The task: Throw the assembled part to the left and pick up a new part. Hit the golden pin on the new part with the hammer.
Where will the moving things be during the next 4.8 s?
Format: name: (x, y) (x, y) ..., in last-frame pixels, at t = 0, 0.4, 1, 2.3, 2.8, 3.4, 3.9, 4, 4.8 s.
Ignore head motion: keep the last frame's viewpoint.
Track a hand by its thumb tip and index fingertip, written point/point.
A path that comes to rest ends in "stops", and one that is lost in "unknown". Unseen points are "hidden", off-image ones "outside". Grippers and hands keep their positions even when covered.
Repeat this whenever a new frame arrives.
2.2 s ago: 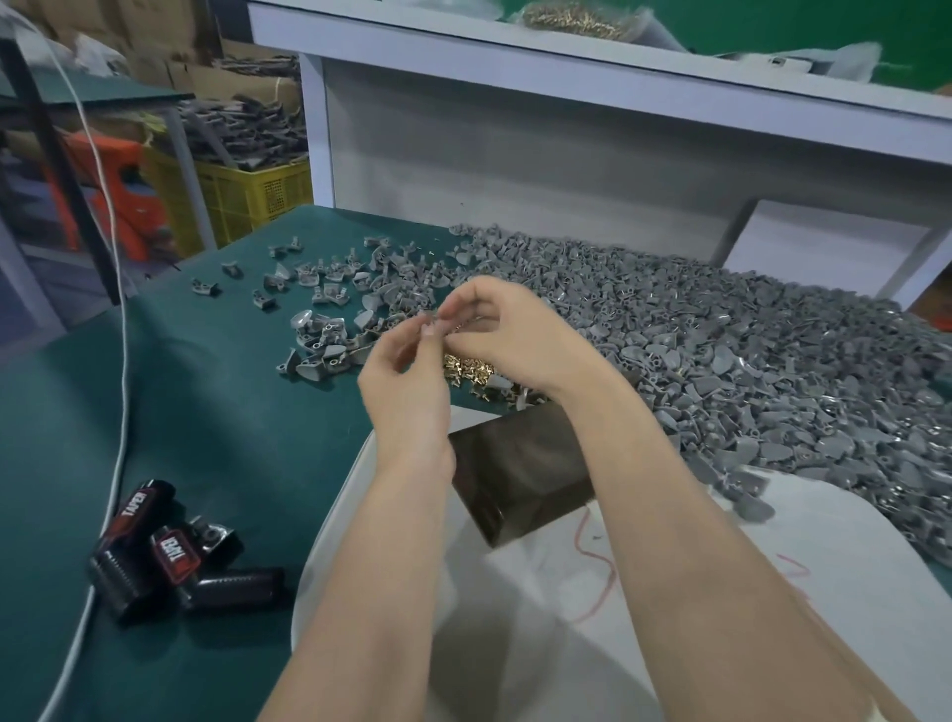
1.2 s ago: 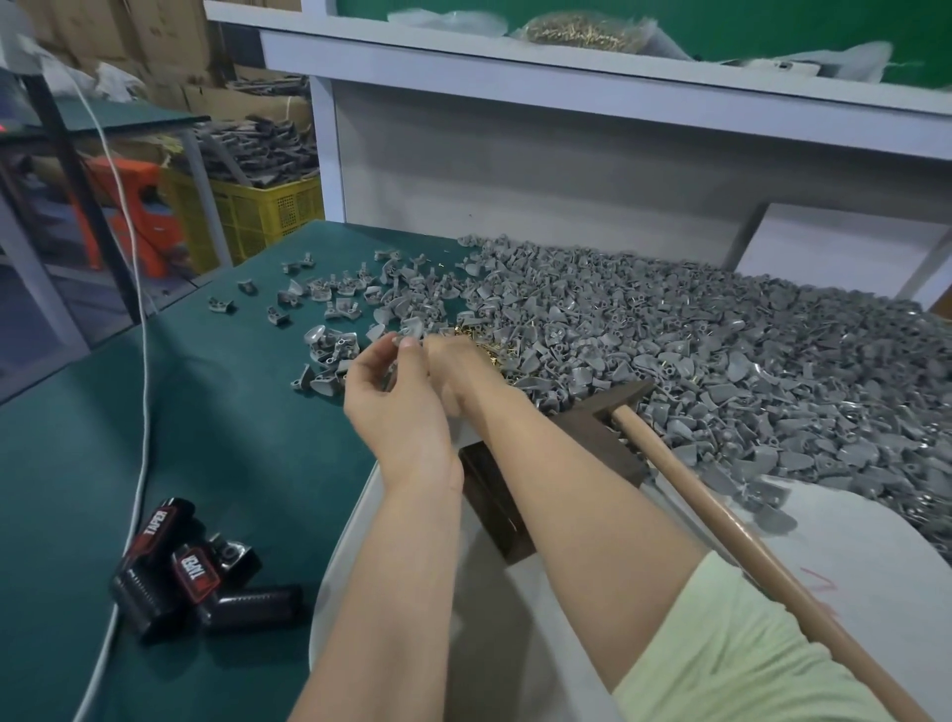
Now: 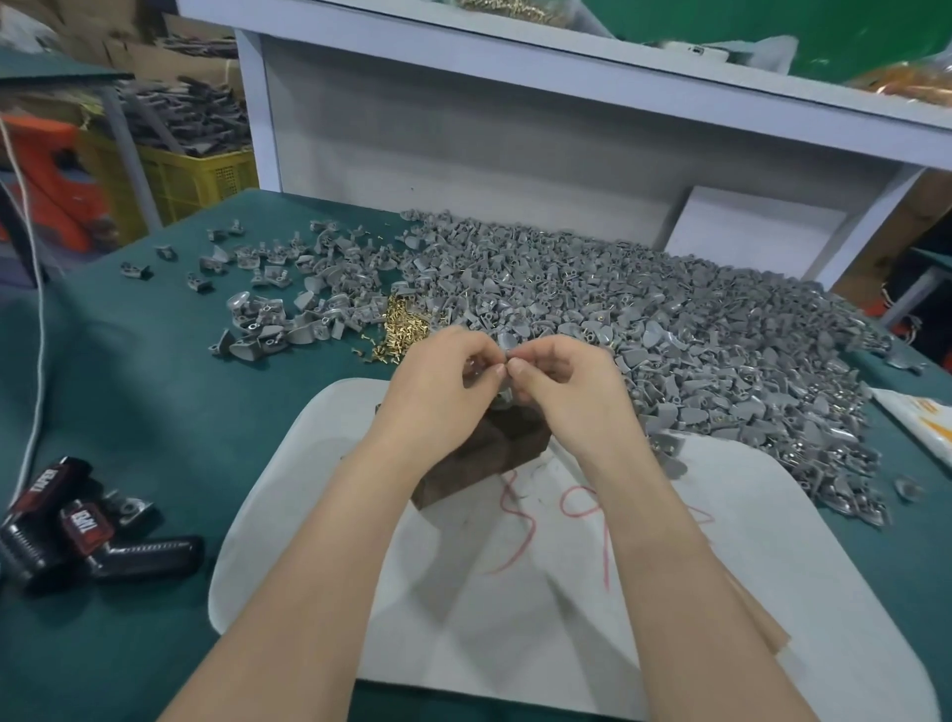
wooden-handled hammer: (748, 607) (748, 607) (748, 607) (584, 328) (494, 320) (493, 328) (489, 328) (502, 317) (576, 342)
small gray plastic part: (503, 392) (495, 395) (493, 395) (480, 385) (475, 381) (475, 382) (474, 381) (484, 385) (486, 382)
tiny golden pin: (507, 360) (498, 387) (494, 389) (482, 382) hidden hidden hidden (486, 382) (486, 379)
left hand: (498, 363)/(507, 370) (500, 388)/(495, 396) (487, 389)/(487, 394) (467, 382)/(466, 390) (473, 385)/(466, 392) (468, 386)/(463, 389) (470, 386)/(465, 393) (465, 384)/(468, 391) (467, 378)/(467, 390)
right hand: (508, 365)/(505, 359) (504, 387)/(499, 388) (506, 376)/(498, 375) (574, 343)/(572, 270) (479, 364)/(479, 366) (482, 367)/(472, 360) (484, 370)/(472, 361) (510, 354)/(495, 333) (580, 373)/(559, 298)

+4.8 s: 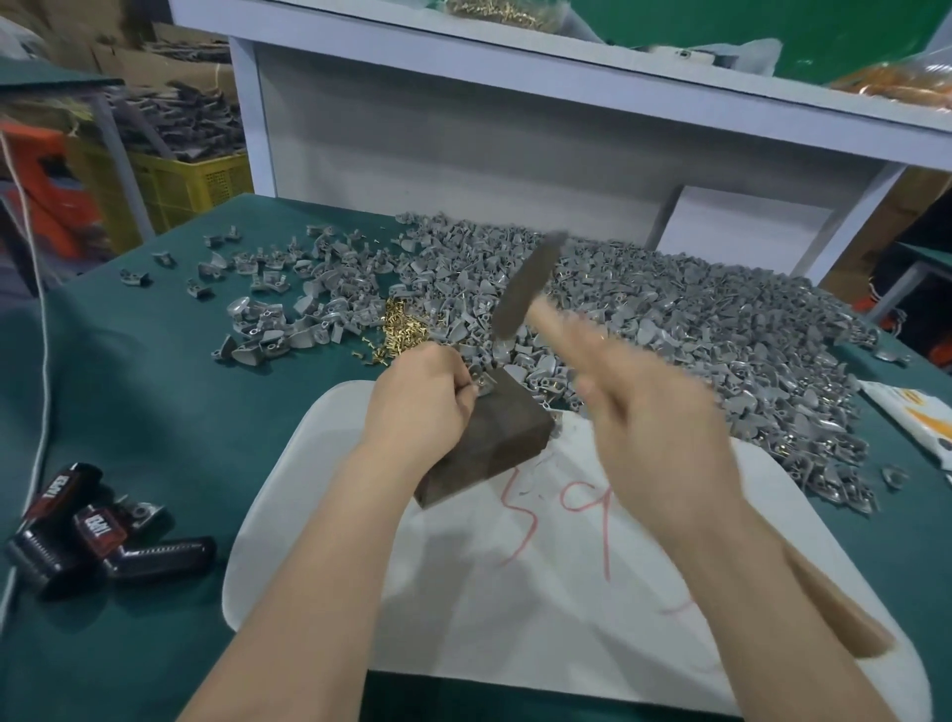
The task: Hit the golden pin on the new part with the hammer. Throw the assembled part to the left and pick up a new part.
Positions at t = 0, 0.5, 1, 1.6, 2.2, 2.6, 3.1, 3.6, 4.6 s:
wooden-handled hammer: (573, 342) (569, 378) (556, 381) (611, 451) stops
small gray plastic part: (485, 383) (481, 383) (487, 378) (314, 318) hidden hidden hidden hidden hidden
left hand: (466, 379)/(467, 390) (461, 382)/(468, 391) (469, 368)/(474, 371) (327, 309)/(312, 286) (302, 328)/(289, 302) (305, 328)/(296, 303) (295, 332)/(278, 309) (297, 331)/(280, 308) (342, 314)/(318, 281)
right hand: (577, 372)/(555, 300) (572, 389)/(547, 336) (561, 373)/(567, 367) (399, 315)/(390, 282) (342, 330)/(345, 339) (326, 340)/(337, 344) (334, 357)/(305, 344) (317, 343)/(316, 328) (362, 288)/(369, 280)

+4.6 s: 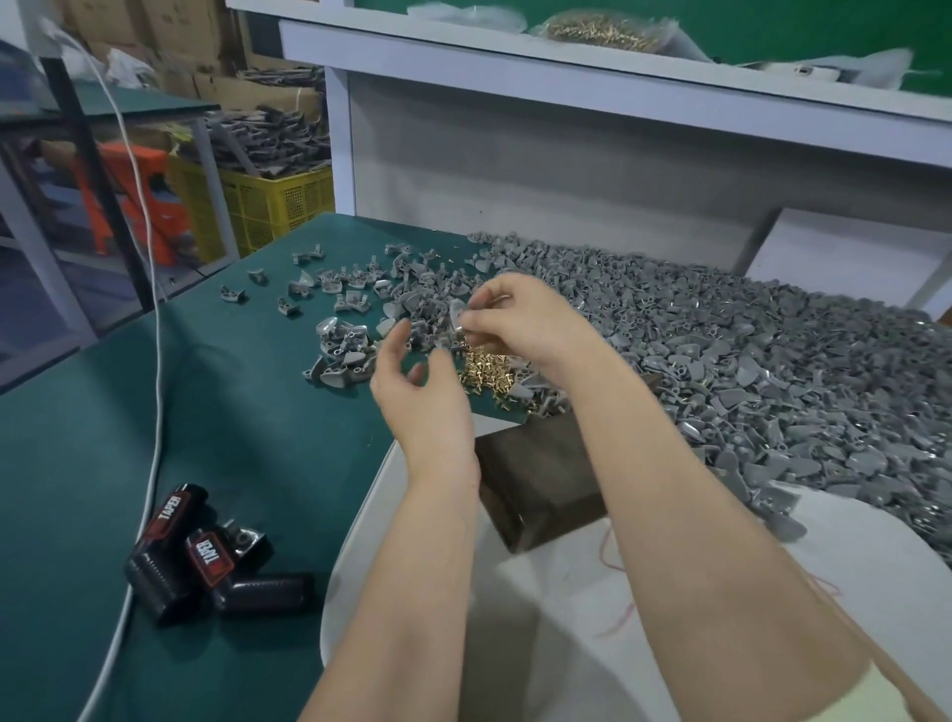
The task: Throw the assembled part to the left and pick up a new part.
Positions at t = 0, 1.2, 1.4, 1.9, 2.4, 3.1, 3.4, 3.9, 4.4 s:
small gray plastic part: (458, 313) (428, 327) (452, 323) (609, 443) (614, 445) (599, 443) (594, 441) stops
tiny golden pin: hidden hidden (468, 342) (626, 422) (625, 398) (600, 436) (596, 434) hidden hidden
left hand: (437, 344)/(415, 310) (418, 326)/(421, 334) (443, 325)/(445, 328) (610, 432)/(603, 427) (617, 402)/(631, 406) (602, 441)/(598, 439) (593, 433)/(593, 433) (595, 432)/(587, 429) (593, 434)/(589, 439)
right hand: (456, 318)/(464, 309) (469, 378)/(471, 378) (472, 352)/(472, 362) (632, 421)/(623, 418) (621, 403)/(622, 392) (609, 432)/(603, 433) (604, 429)/(599, 432) (606, 421)/(597, 413) (604, 421)/(591, 422)

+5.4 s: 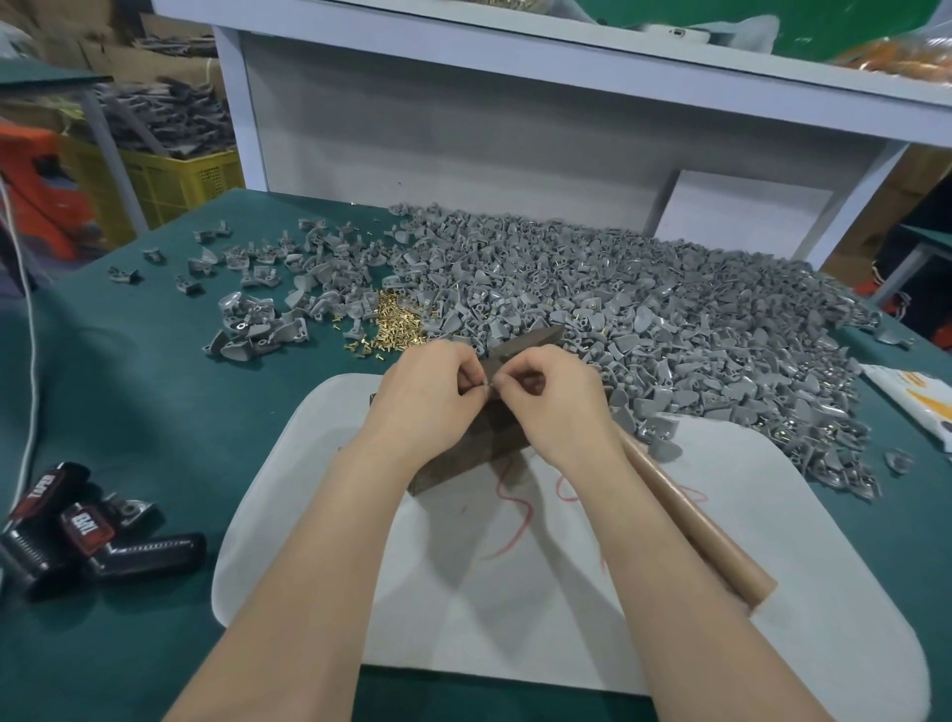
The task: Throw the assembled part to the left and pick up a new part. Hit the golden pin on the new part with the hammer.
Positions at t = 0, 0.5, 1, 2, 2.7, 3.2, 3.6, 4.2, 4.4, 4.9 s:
wooden-handled hammer: (677, 503) (677, 503) (677, 503) (677, 503) (677, 503) (677, 503) (677, 503) (571, 341) (545, 308) (497, 314)
left hand: (489, 382)/(486, 386) (489, 381)/(485, 386) (486, 380)/(482, 386) (478, 375)/(482, 380) (476, 377)/(483, 382) (479, 376)/(481, 379) (480, 377)/(480, 381) (465, 371)/(464, 375) (471, 376)/(470, 380) (476, 378)/(472, 377)
right hand: (497, 377)/(491, 381) (498, 376)/(498, 385) (536, 358)/(528, 348) (540, 360)/(538, 348) (495, 369)/(492, 374) (499, 374)/(496, 384) (516, 356)/(514, 353) (572, 353)/(562, 301) (541, 355)/(507, 339) (484, 361)/(476, 332)

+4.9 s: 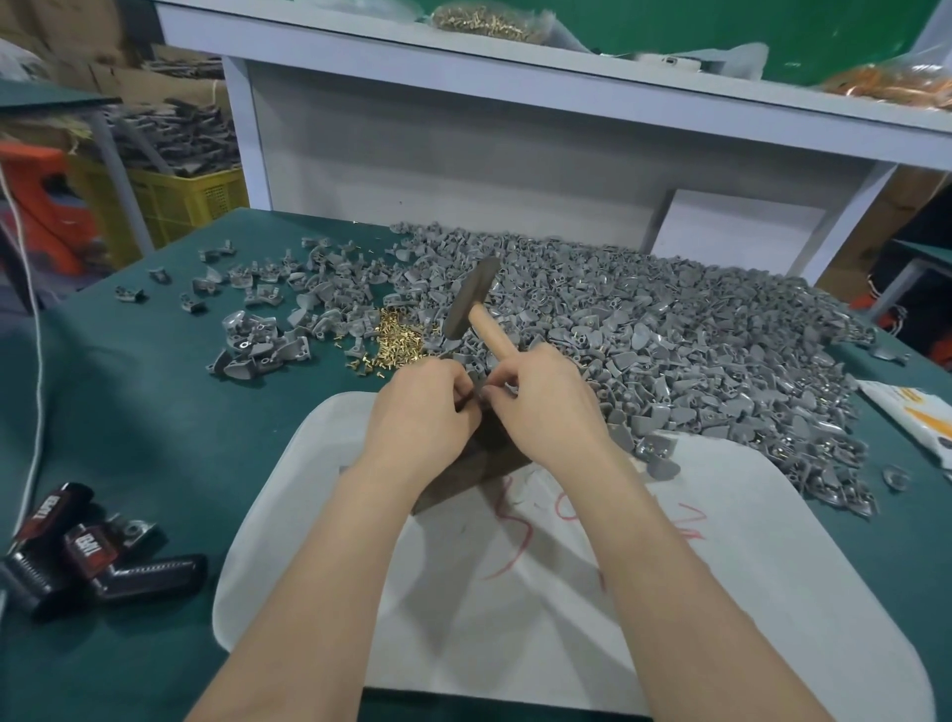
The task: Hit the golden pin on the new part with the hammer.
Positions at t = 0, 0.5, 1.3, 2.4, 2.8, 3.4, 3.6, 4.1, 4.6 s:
wooden-handled hammer: (495, 335) (494, 337) (538, 354) (666, 516) stops
tiny golden pin: hidden hidden (505, 419) hidden hidden (497, 395) stops
left hand: (475, 397)/(472, 395) (475, 394)/(472, 394) (456, 393)/(455, 390) (460, 386)/(459, 388) (466, 388)/(467, 389) (478, 398)/(484, 396) stops
right hand: (483, 379)/(476, 351) (483, 381)/(481, 385) (544, 377)/(527, 319) (486, 410)/(493, 414) (507, 387)/(508, 392) (509, 394)/(493, 387) (507, 393)/(493, 389) (501, 393)/(486, 388) (498, 392)/(493, 396)

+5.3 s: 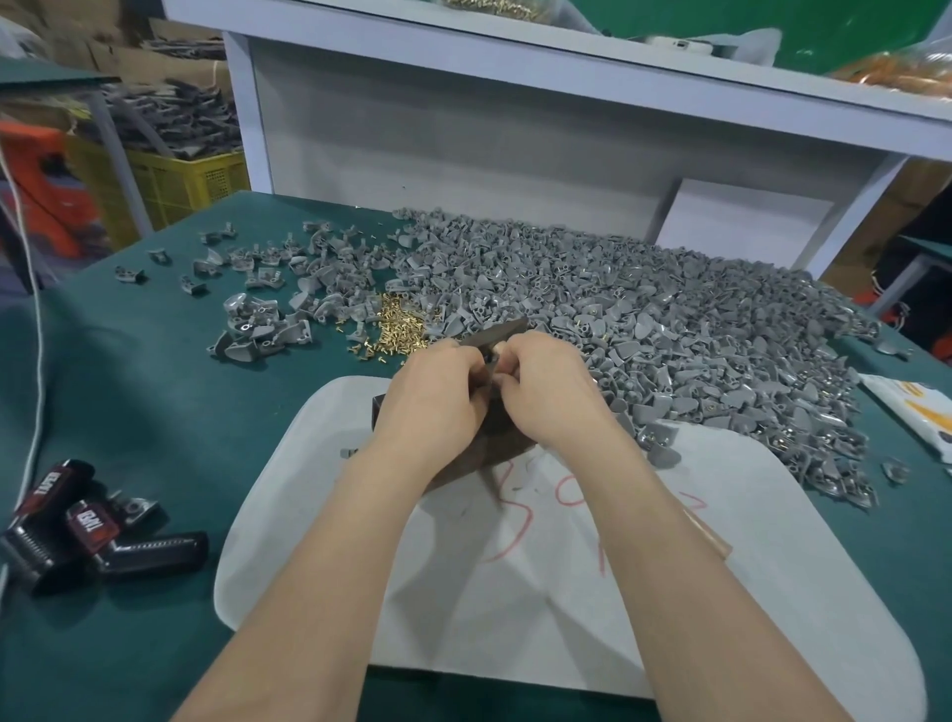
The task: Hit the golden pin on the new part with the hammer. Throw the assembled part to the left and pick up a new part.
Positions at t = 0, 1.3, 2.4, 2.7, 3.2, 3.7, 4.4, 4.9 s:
wooden-handled hammer: (702, 529) (586, 316) (554, 361) (523, 348) (582, 430) stops
small gray plastic part: (492, 384) (482, 378) (481, 375) (488, 370) (350, 306) hidden hidden hidden
small gray plastic part: hidden hidden hidden hidden hidden hidden (374, 290) (340, 292)
left hand: (484, 378)/(483, 377) (464, 370)/(463, 380) (460, 366)/(462, 380) (467, 357)/(474, 363) (345, 320)/(337, 297) (327, 330)/(321, 306) (370, 296)/(371, 287) (323, 300)/(324, 296)
right hand: (502, 370)/(494, 372) (578, 368)/(555, 275) (561, 378)/(555, 380) (512, 348)/(516, 326) (401, 309)/(371, 285) (347, 339)/(341, 328) (381, 304)/(375, 266) (414, 353)/(409, 337)

